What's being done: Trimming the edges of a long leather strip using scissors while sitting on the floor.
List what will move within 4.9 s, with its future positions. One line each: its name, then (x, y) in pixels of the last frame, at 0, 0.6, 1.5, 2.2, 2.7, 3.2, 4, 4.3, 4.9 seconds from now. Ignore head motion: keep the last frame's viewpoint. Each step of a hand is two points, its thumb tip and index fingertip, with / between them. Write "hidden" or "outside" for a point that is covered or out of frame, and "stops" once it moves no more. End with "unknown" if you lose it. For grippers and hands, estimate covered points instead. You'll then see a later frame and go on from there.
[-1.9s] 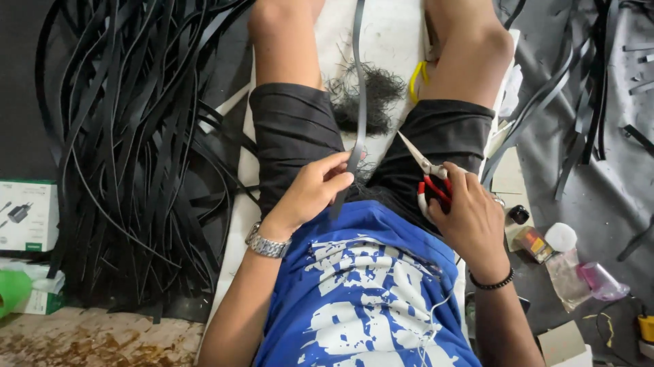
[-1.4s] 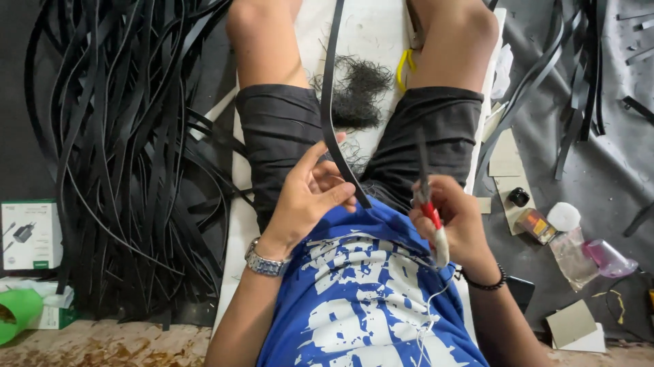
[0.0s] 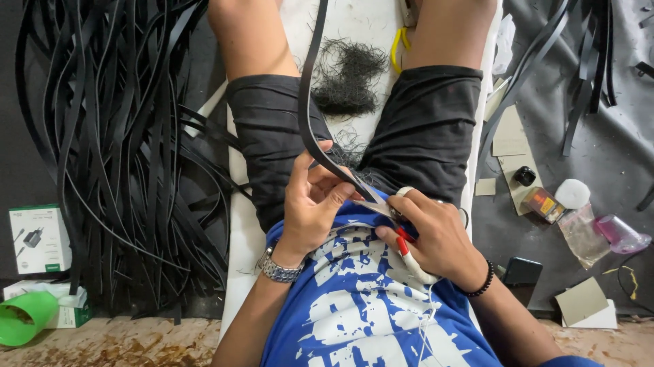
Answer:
long black leather strip: (304, 110) (304, 111) (315, 113) (325, 115) (330, 111) (321, 114) (331, 127) (295, 127) (320, 133)
scissors with red and white handles: (394, 219) (396, 218) (398, 219) (400, 217) (406, 209) (423, 198) (420, 189) (397, 221) (398, 213)
left hand: (352, 185)/(328, 141) (353, 188)/(329, 142) (361, 194)/(338, 146) (370, 199)/(350, 148) (377, 202)/(354, 144) (342, 170)/(326, 125) (351, 190)/(336, 140) (330, 178)/(304, 129) (357, 189)/(330, 144)
right hand: (381, 230)/(385, 204) (388, 223)/(390, 208) (389, 215)/(394, 206) (392, 214)/(396, 207) (387, 212)/(386, 203) (402, 199)/(397, 203) (396, 185)/(394, 189) (388, 229)/(390, 213) (399, 214)/(390, 203)

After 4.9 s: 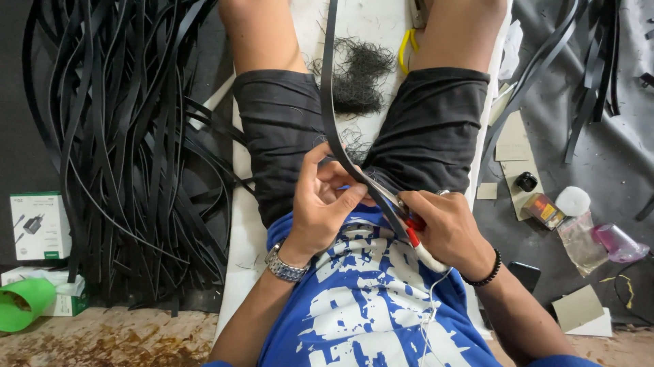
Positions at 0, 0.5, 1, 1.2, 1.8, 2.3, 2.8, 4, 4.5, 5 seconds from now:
long black leather strip: (330, 131) (343, 129) (351, 128) (348, 132) (345, 140) (349, 143) (349, 143) (347, 146) (342, 143) (335, 138)
scissors with red and white handles: (405, 213) (404, 209) (414, 213) (415, 215) (413, 214) (411, 210) (410, 207) (413, 208) (405, 202) (397, 184)
left hand: (365, 187)/(339, 141) (373, 194)/(352, 151) (352, 161)/(354, 138) (363, 165)/(357, 143) (368, 175)/(359, 160) (373, 182)/(364, 166) (374, 183)/(365, 164) (366, 172)/(359, 158) (362, 169)/(355, 158) (358, 164)/(350, 151)
right hand: (405, 214)/(397, 203) (392, 211)/(399, 203) (403, 215)/(405, 207) (399, 216)/(405, 209) (411, 209)/(408, 206) (405, 208)/(406, 203) (404, 201)/(404, 199) (403, 207)/(404, 197) (391, 200)/(398, 194) (392, 177)/(393, 175)

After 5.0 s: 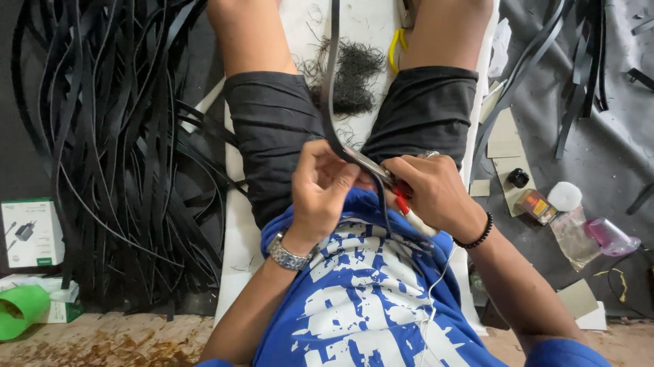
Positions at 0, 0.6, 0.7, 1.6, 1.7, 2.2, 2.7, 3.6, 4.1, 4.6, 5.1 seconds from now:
long black leather strip: (331, 141) (324, 144) (332, 142) (331, 142) (324, 149) (335, 168) (346, 170) (349, 169) (351, 169) (344, 161) (333, 155)
scissors with red and white handles: (393, 185) (404, 207) (408, 210) (416, 222) (426, 219) (403, 218) (402, 213) (402, 210) (411, 202) (414, 219) (403, 213)
left hand: (354, 166)/(345, 153) (347, 168)/(338, 157) (355, 172)/(346, 159) (346, 178)/(346, 161) (338, 177)/(338, 161) (354, 184)/(351, 177) (360, 185)/(356, 177) (364, 189)/(347, 153) (366, 190)/(350, 156) (341, 166)/(335, 140) (347, 173)/(333, 155)
right hand: (388, 177)/(390, 176) (385, 217)/(387, 204) (395, 221)/(392, 206) (397, 230)/(398, 226) (404, 224)/(404, 228) (394, 223)/(395, 206) (392, 218)/(396, 205) (392, 209)/(397, 200) (396, 201)/(396, 197) (394, 217)/(395, 215) (389, 219)/(394, 205)

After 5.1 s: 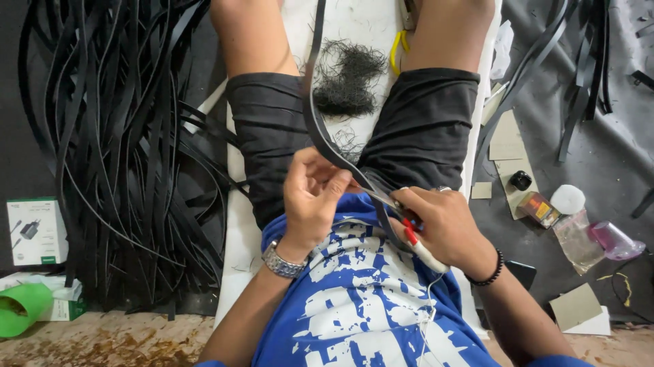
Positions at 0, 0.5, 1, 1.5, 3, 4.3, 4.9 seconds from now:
left hand: (346, 173)/(333, 155) (351, 178)/(339, 162) (360, 184)/(349, 168) (364, 186)/(353, 166) (357, 182)/(351, 172) (344, 172)/(333, 163) (352, 176)/(342, 168)

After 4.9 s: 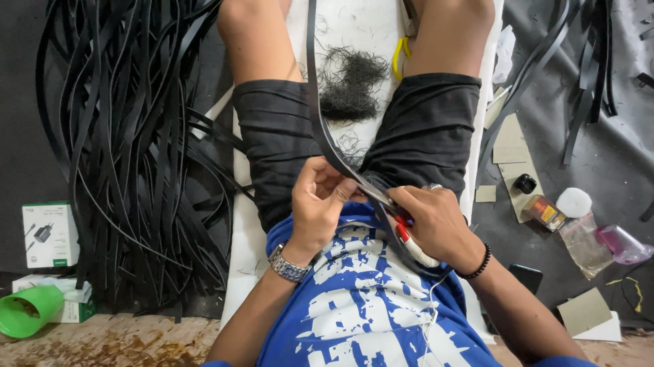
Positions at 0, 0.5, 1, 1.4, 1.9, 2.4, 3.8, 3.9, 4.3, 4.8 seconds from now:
long black leather strip: (334, 160) (339, 163) (340, 165) (332, 158) (338, 166) (342, 171) (340, 171) (340, 171) (346, 175) (350, 175)
scissors with red and white handles: (396, 211) (395, 210) (412, 199) (413, 206) (394, 210) (394, 210) (393, 210) (394, 210) (395, 210) (402, 211)
left hand: (353, 178)/(343, 171) (359, 184)/(348, 174) (360, 186)/(351, 175) (327, 159)/(323, 143) (343, 174)/(335, 162) (351, 182)/(344, 171) (341, 176)/(336, 168) (341, 176)/(337, 169) (352, 184)/(348, 176) (356, 187)/(353, 177)
right hand: (386, 209)/(391, 203) (387, 207)/(392, 205) (390, 200)/(394, 200) (387, 216)/(397, 224) (381, 213)/(390, 207) (382, 210)/(391, 208) (381, 210)/(388, 208) (382, 210)/(392, 209) (382, 209)/(396, 211) (382, 212)/(383, 210)

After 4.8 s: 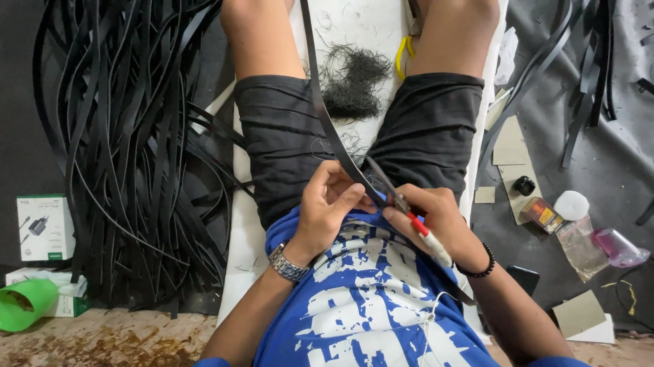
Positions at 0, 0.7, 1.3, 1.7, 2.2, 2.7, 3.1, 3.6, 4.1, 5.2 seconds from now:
long black leather strip: (355, 173) (353, 175) (354, 179) (356, 180) (364, 181) (365, 182) (369, 192) (371, 199) (374, 196) (361, 183)
left hand: (360, 185)/(358, 176) (346, 172)/(342, 163) (345, 176)/(343, 170) (354, 181)/(352, 173) (362, 185)/(360, 169) (334, 161)/(329, 150) (346, 172)/(342, 164) (355, 181)/(351, 172) (340, 160)/(340, 147) (346, 173)/(336, 162)
right hand: (386, 211)/(387, 209) (385, 210)/(389, 204) (387, 210)/(393, 207) (385, 207)/(392, 204) (388, 207)/(388, 207) (390, 212)/(397, 198) (391, 206)/(396, 208) (385, 210)/(397, 208) (386, 213)/(387, 213) (384, 211)/(390, 206)

